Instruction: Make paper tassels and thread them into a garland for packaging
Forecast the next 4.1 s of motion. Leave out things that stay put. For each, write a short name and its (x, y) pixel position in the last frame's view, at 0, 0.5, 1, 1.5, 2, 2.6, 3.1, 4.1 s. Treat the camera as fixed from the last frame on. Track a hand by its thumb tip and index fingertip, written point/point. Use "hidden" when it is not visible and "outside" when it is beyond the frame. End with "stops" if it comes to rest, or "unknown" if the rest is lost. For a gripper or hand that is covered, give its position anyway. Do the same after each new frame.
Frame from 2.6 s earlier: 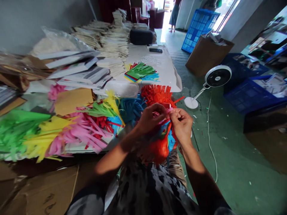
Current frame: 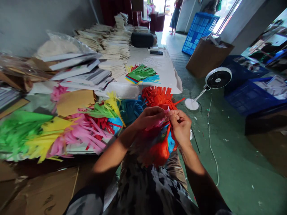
multicolored paper tassel bunch: (158, 141) (158, 141) (159, 141) (158, 140) (156, 141) (157, 135) (155, 134) (158, 138)
yellow paper tassel: (113, 105) (113, 105) (113, 105) (113, 105) (113, 105) (113, 105) (107, 100) (155, 111)
left hand: (168, 114)/(166, 116) (163, 110)/(161, 109) (164, 112)/(160, 111) (167, 117)/(158, 113) (165, 120)/(159, 117) (135, 122)/(138, 120) (124, 111)/(124, 114) (168, 108)/(164, 107)
right hand: (169, 112)/(168, 116) (166, 114)/(165, 119) (166, 114)/(167, 120) (166, 114)/(168, 111) (165, 114)/(164, 118) (169, 102)/(169, 102) (167, 104)/(167, 104) (167, 106)/(167, 108)

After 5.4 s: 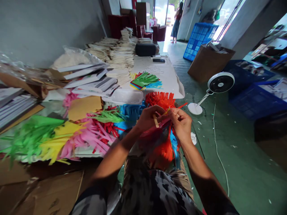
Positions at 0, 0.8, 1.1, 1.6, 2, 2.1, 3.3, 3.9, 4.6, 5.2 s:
multicolored paper tassel bunch: (161, 143) (160, 145) (160, 145) (161, 145) (160, 145) (160, 145) (160, 146) (161, 147) (157, 144) (160, 134)
left hand: (169, 118)/(164, 115) (169, 117)/(162, 116) (166, 115)/(162, 116) (161, 114)/(160, 114) (161, 110)/(159, 112) (161, 110)/(159, 112) (159, 112)/(159, 113) (161, 109)/(161, 111) (160, 115)/(157, 115) (156, 105)/(155, 104)
right hand: (169, 110)/(168, 114) (168, 112)/(167, 116) (167, 113)/(166, 117) (167, 112)/(168, 118) (163, 114)/(168, 104) (163, 114)/(168, 104) (163, 117)/(164, 119) (161, 116)/(162, 118) (163, 115)/(163, 118) (176, 108)/(176, 111)

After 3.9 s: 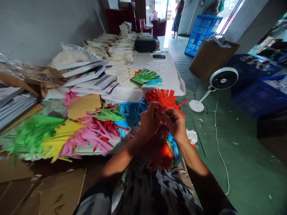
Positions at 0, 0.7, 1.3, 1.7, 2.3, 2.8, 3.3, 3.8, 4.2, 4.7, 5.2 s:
multicolored paper tassel bunch: (161, 146) (157, 142) (160, 132) (162, 138) (159, 142) (157, 142) (159, 139) (162, 139) (162, 141) stops
yellow paper tassel: (160, 121) (155, 121) (154, 115) (151, 117) (148, 119) (148, 120) (155, 117) (159, 119) (159, 121) (158, 122) (157, 124)
light green paper tassel: (109, 114) (109, 114) (109, 114) (109, 114) (109, 114) (106, 113) (149, 106) (152, 109) (143, 110) (141, 110) (140, 110)
left hand: (161, 107)/(161, 109) (160, 113)/(157, 113) (155, 103)/(154, 101) (164, 107)/(166, 101) (120, 117)/(123, 115) (126, 115)/(127, 118) (160, 107)/(159, 105) (170, 111)/(168, 109) (169, 111)/(169, 111) (167, 110)/(166, 112) (165, 107)/(163, 107)
right hand: (161, 114)/(162, 116) (162, 113)/(163, 116) (176, 106)/(176, 109) (165, 110)/(165, 112) (166, 112)/(168, 113) (165, 112)/(166, 115) (169, 109)/(169, 111) (171, 109)/(171, 111) (170, 110)/(169, 112) (171, 113)/(170, 114) (167, 111)/(167, 115)

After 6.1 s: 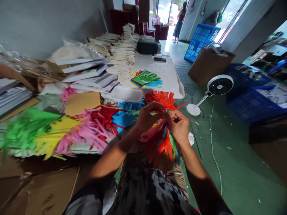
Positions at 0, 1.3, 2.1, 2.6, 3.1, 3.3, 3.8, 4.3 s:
white garland string: hidden hidden hidden hidden hidden (170, 111) (177, 112) (176, 103)
left hand: (165, 113)/(165, 110) (168, 112)/(166, 110) (168, 111)/(163, 113) (164, 106)/(163, 108) (175, 109)/(174, 111) (175, 127)/(177, 109) (170, 128)/(164, 124) (176, 131)/(172, 129)
right hand: (167, 114)/(167, 118) (167, 114)/(169, 120) (168, 115)/(168, 120) (170, 114)/(169, 116) (167, 115)/(173, 118) (172, 112)/(175, 114) (172, 110)/(174, 113) (180, 94)/(181, 98)

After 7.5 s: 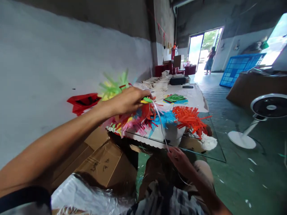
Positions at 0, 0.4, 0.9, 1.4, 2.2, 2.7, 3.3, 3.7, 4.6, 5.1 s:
multicolored paper tassel bunch: (126, 105) (140, 122) (148, 149) (159, 180) (158, 190) (161, 186) (158, 159) (159, 166) (160, 162) (159, 159)
white garland string: (161, 125) (167, 129) (175, 132) (169, 154) hidden hidden hidden hidden (164, 139) (162, 147)
left hand: (142, 102)/(150, 100) (158, 118)/(164, 115) (164, 145)/(167, 143) (167, 167)/(170, 168) (168, 171)/(165, 182) (169, 185)/(174, 181) (170, 160)/(170, 158) (166, 170)/(173, 158) (160, 160)/(166, 164) (168, 158)/(173, 160)
right hand: (168, 151)/(167, 150) (161, 131)/(160, 124) (181, 135)/(184, 141) (170, 160)/(172, 158) (167, 165)/(171, 169) (167, 158)/(168, 163) (164, 145)/(163, 141) (165, 144)/(168, 150) (166, 145)/(166, 139) (162, 154)/(160, 154)

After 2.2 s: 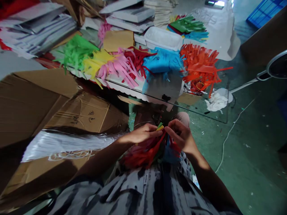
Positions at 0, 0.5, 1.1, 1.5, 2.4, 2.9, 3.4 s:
multicolored paper tassel bunch: (152, 149) (155, 148) (155, 124) (157, 134) (154, 122) (154, 121) hidden
white garland string: hidden hidden hidden hidden (164, 97) (159, 107) (155, 117)
left hand: (165, 134)/(158, 140) (165, 148)/(168, 140) (170, 125)/(168, 120) (165, 139)/(173, 122) (154, 121)/(160, 124) (166, 119)/(170, 120) unknown
right hand: (164, 128)/(166, 130) (166, 123)/(166, 126) (169, 110)/(165, 102) (169, 108)/(170, 115) (171, 110)/(170, 98) (160, 117)/(156, 115) (170, 124)/(169, 127)

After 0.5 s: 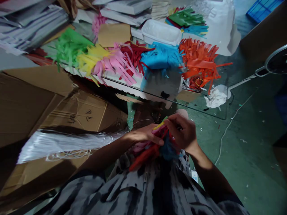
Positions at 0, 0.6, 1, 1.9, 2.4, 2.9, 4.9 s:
multicolored paper tassel bunch: (155, 146) (155, 122) (156, 132) (153, 120) (153, 118) hidden (140, 120)
white garland string: hidden hidden hidden (163, 94) (158, 105) (154, 114) (187, 136)
left hand: (164, 146)/(167, 138) (170, 123)/(168, 118) (165, 137)/(173, 119) (154, 119)/(159, 121) (165, 117)/(169, 118) unknown
right hand: (166, 120)/(166, 124) (169, 107)/(164, 99) (169, 105)/(170, 112) (171, 107)/(170, 95) (159, 114)/(155, 112) (170, 122)/(168, 124) (221, 139)/(218, 143)

